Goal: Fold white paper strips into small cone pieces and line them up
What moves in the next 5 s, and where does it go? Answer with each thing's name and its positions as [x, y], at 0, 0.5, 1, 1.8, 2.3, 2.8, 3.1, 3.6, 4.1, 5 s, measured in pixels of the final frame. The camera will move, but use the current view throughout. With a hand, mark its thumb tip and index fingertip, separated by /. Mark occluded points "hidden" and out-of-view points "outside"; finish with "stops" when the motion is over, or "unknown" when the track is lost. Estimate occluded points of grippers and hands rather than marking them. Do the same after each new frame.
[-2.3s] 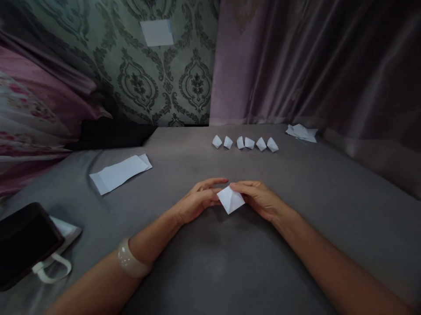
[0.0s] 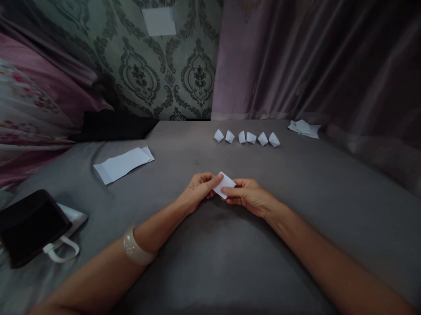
left hand: [224, 174]/[219, 188] [222, 177]/[218, 189] [216, 181]/[216, 178] [217, 186]/[216, 189] [214, 180]/[213, 187] [218, 182]/[217, 189] [215, 178]/[215, 189] [216, 179]/[213, 186] [216, 179]/[210, 186] [216, 179]/[211, 182]
right hand: [220, 190]/[220, 187] [222, 185]/[223, 187] [227, 184]/[230, 186] [226, 190]/[222, 189] [226, 179]/[227, 185] [227, 182]/[226, 185] [227, 179]/[225, 185] [226, 179]/[228, 185] [226, 178]/[229, 185] [227, 180]/[232, 183]

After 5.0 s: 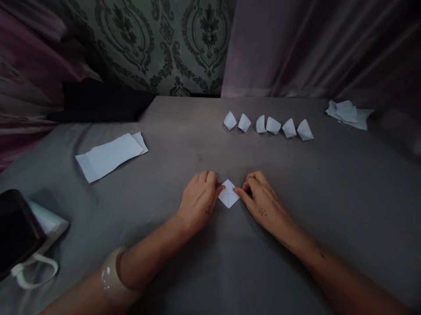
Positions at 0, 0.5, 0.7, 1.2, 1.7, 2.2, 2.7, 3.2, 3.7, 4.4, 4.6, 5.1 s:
folded white paper piece: [228, 194] [229, 196] [228, 195] [227, 195] [230, 194] [234, 185] [240, 187] [232, 194] [232, 192] stops
left hand: [223, 186]/[217, 188] [224, 196]/[226, 195] [218, 203]/[221, 200] [207, 207]/[214, 202] [225, 193]/[222, 190] [236, 195]/[232, 177] [234, 195]/[233, 190] [227, 202]/[227, 198] [227, 193]/[226, 197] [228, 189]/[225, 194] [228, 189]/[223, 193] [228, 189]/[221, 192]
right hand: [237, 188]/[243, 192] [242, 197]/[226, 190] [233, 206]/[223, 195] [242, 205]/[239, 200] [252, 189]/[240, 182] [237, 201]/[233, 185] [239, 192]/[235, 192] [239, 198]/[235, 199] [241, 195]/[237, 200] [241, 190]/[243, 198] stops

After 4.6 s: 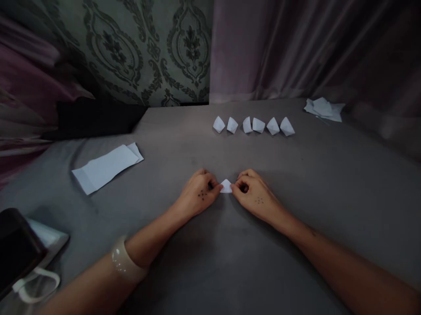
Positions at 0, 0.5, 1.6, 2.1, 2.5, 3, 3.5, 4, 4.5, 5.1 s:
left hand: [221, 186]/[217, 190] [222, 186]/[215, 189] [220, 205]/[225, 199] [231, 213]/[226, 205] [230, 213]/[222, 205] [220, 186]/[216, 187] [228, 193]/[220, 192] [230, 193]/[227, 195] [227, 190]/[222, 197] [232, 197]/[227, 200]
right hand: [233, 185]/[236, 192] [233, 185]/[238, 191] [235, 206]/[229, 197] [233, 211]/[226, 191] [237, 211]/[233, 195] [237, 191]/[241, 198] [232, 191]/[230, 191] [244, 181]/[239, 179] [233, 190]/[235, 185] [235, 191]/[231, 188]

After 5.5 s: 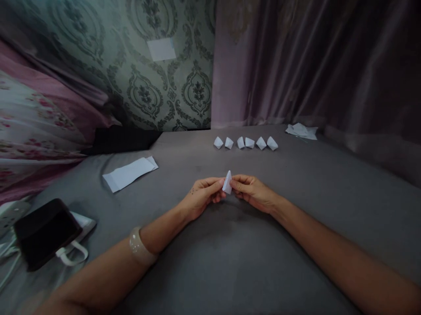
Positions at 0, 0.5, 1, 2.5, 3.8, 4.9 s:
folded white paper piece: [228, 183] [228, 191] [226, 187] [225, 185] [226, 188] [225, 192]
left hand: [226, 181]/[230, 184] [228, 190]/[225, 200] [227, 186]/[226, 186] [224, 180]/[222, 186] [230, 189]/[226, 189] [229, 194]/[226, 190]
right hand: [229, 182]/[227, 185] [231, 191]/[228, 195] [226, 185]/[228, 188] [226, 180]/[223, 189] [229, 184]/[226, 188] [226, 190]/[225, 193]

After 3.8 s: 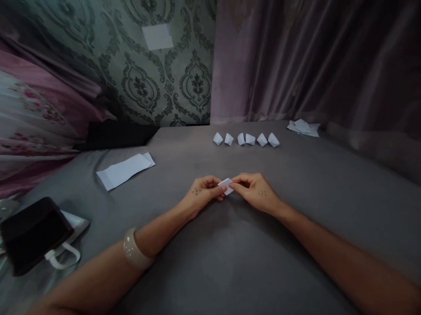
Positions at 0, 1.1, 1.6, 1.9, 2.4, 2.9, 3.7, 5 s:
folded white paper piece: [226, 186] [225, 191] [225, 192] [226, 192] [226, 181] [226, 174] [226, 183] [224, 182]
left hand: [231, 188]/[226, 188] [229, 194]/[226, 189] [226, 193]/[223, 188] [225, 192]/[223, 187] [221, 185]/[218, 185] [216, 177]/[213, 178] [220, 182]/[212, 179] [222, 175]/[222, 186]
right hand: [229, 183]/[226, 186] [226, 189]/[225, 192] [227, 188]/[225, 191] [229, 186]/[228, 188] [234, 176]/[233, 177] [239, 173]/[237, 173] [235, 179]/[235, 176] [224, 186]/[227, 193]

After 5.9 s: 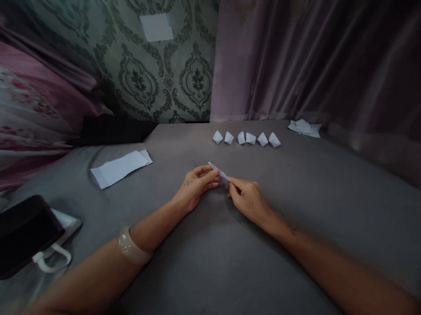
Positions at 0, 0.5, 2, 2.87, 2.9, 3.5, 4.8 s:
folded white paper piece: [222, 176] [220, 182] [222, 188] [225, 193] [225, 193] [220, 181] [221, 183]
left hand: [219, 171]/[217, 169] [221, 176]/[222, 169] [221, 185]/[221, 188] [222, 187]/[223, 189] [223, 187]/[223, 189] [212, 175]/[214, 172] [213, 182]/[216, 185]
right hand: [230, 185]/[222, 189] [225, 183]/[220, 186] [223, 188]/[225, 198] [225, 180]/[219, 182] [225, 180]/[220, 182] [225, 175]/[222, 184] [231, 183]/[227, 185]

